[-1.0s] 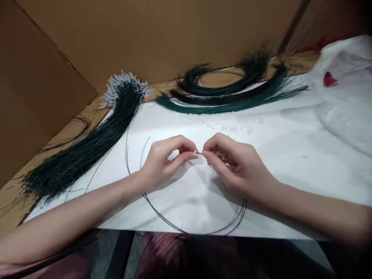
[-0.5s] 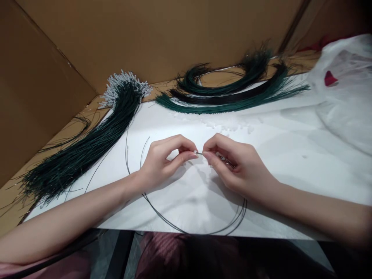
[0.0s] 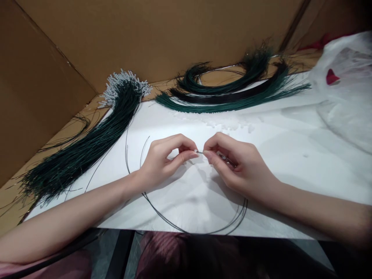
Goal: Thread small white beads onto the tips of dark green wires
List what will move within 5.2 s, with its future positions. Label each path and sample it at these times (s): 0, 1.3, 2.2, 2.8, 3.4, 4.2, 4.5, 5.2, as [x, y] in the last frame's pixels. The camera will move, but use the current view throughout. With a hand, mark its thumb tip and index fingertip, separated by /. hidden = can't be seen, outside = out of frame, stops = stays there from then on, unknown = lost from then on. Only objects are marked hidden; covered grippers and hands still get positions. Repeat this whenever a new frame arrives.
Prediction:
pair of dark green wires: [198, 235] [198, 234] [194, 233] [194, 236] [196, 235] [197, 243] [197, 242] [202, 236]
left hand: [197, 155]/[195, 154] [198, 157]/[196, 156] [195, 155]/[192, 154] [199, 163]/[195, 160] [193, 155]/[190, 156] [196, 156]/[194, 158] [196, 154]/[193, 158] [198, 125]/[196, 129]
right hand: [207, 154]/[208, 160] [208, 155]/[209, 161] [209, 146]/[207, 149] [204, 160]/[204, 158] [202, 157]/[204, 156] [204, 158]/[206, 162] [202, 158]/[206, 161] [206, 152]/[208, 155]

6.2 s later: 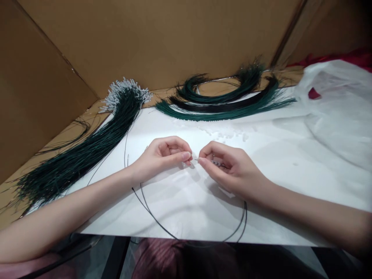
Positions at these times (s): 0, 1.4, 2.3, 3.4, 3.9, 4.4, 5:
pair of dark green wires: [196, 245] [197, 248] [196, 251] stops
small white bead: [192, 157] [193, 165] stops
left hand: [192, 157]/[191, 155] [194, 167]/[192, 155] [195, 166]/[190, 155] [197, 163]/[194, 164] [196, 164]/[196, 165] stops

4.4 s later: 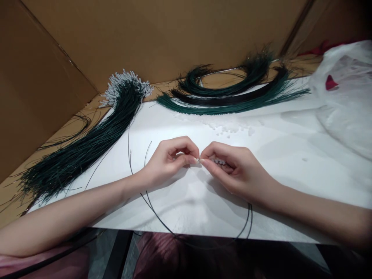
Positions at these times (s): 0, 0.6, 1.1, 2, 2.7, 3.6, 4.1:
left hand: [197, 160]/[199, 160] [197, 159]/[198, 160] [203, 159]/[199, 160] [205, 162]/[201, 160] [204, 158]/[202, 155] [199, 157]/[200, 159] [201, 162]/[202, 160]
right hand: [204, 162]/[205, 167] [204, 160]/[206, 165] [207, 159]/[206, 161] [206, 161]/[208, 165] [206, 158]/[209, 165] [203, 156]/[209, 164] [204, 154]/[211, 162]

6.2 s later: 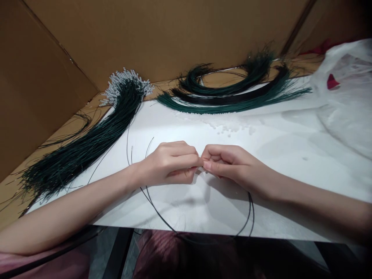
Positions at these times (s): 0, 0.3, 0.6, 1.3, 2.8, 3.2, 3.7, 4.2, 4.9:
left hand: [196, 169]/[199, 171] [194, 166]/[197, 167] [198, 170]/[199, 166] [200, 172]/[196, 164] [199, 171]/[196, 163] [200, 171]/[197, 164] [200, 170]/[196, 164] [202, 173]/[197, 165] [204, 175]/[197, 164]

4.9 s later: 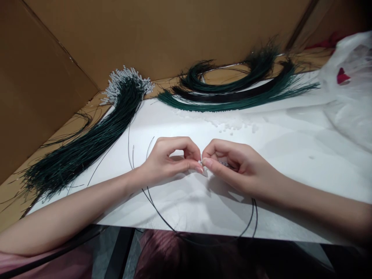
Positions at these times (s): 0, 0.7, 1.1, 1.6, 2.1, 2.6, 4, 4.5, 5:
left hand: [206, 175]/[199, 163] [206, 170]/[199, 165] [207, 169]/[198, 164] [207, 166]/[196, 163] [209, 161]/[197, 162] [211, 165]/[200, 159] [208, 171]/[201, 162] stops

